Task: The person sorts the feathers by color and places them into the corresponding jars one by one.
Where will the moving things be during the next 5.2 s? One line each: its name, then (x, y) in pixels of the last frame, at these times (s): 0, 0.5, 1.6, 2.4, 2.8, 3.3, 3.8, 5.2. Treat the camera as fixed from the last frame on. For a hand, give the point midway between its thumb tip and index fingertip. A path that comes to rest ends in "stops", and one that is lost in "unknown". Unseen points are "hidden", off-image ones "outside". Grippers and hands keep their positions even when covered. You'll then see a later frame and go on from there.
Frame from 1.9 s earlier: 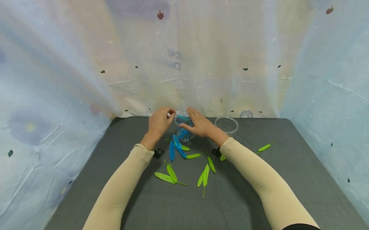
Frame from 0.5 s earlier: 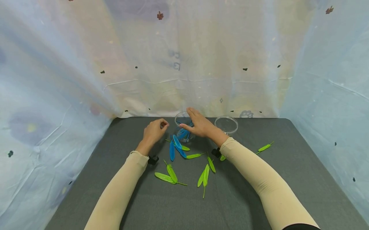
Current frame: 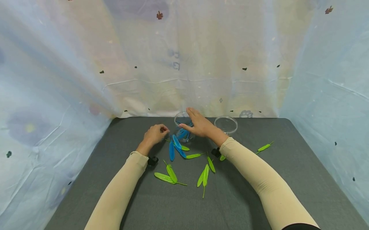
blue feather: (172, 151) (172, 151) (172, 151) (172, 151) (170, 152) (169, 151) (169, 149) (164, 126)
left hand: (166, 132) (168, 134) (169, 136) (169, 137) (168, 136) (166, 135) (166, 131) (155, 109)

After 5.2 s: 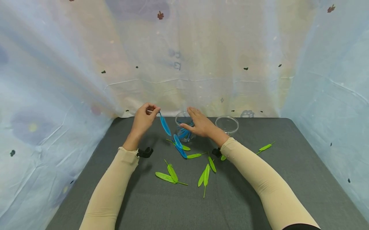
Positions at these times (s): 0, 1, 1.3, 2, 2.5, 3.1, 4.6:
blue feather: (165, 125) (172, 110) (175, 110) (179, 115) (181, 118) (183, 122) (182, 122)
left hand: (156, 109) (158, 98) (163, 99) (168, 104) (171, 107) (176, 112) (169, 123)

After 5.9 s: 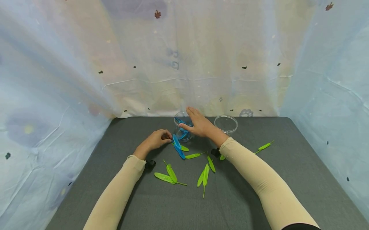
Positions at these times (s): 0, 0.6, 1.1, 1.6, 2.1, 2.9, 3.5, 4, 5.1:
blue feather: (180, 152) (180, 152) (181, 151) (182, 147) (180, 143) (167, 126) (165, 118) (171, 116) (181, 121)
left hand: (169, 140) (169, 142) (168, 142) (166, 143) (162, 138) (151, 124) (148, 116) (155, 113) (170, 114)

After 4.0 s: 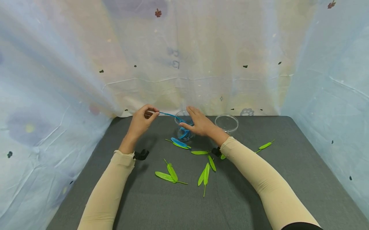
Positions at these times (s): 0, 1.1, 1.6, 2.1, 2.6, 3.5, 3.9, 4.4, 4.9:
blue feather: (171, 116) (182, 120) stops
left hand: (156, 112) (171, 114) (174, 116) (172, 114) (172, 113) (171, 118) (169, 125) (172, 136) (174, 142)

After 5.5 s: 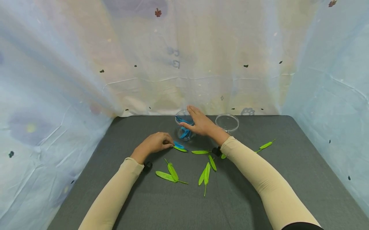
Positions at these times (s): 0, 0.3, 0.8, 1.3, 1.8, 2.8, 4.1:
blue feather: (178, 145) (176, 148) (176, 149) (176, 149) (177, 149) (163, 135) (162, 117)
left hand: (170, 147) (168, 149) (174, 150) (178, 155) (178, 155) (168, 136) (159, 109)

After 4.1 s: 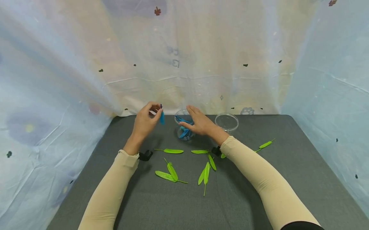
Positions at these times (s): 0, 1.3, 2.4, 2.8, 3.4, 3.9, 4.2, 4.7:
blue feather: (162, 117) (177, 115) (179, 119) (181, 119) (184, 121) stops
left hand: (159, 108) (172, 106) (173, 111) (174, 114) (176, 118) stops

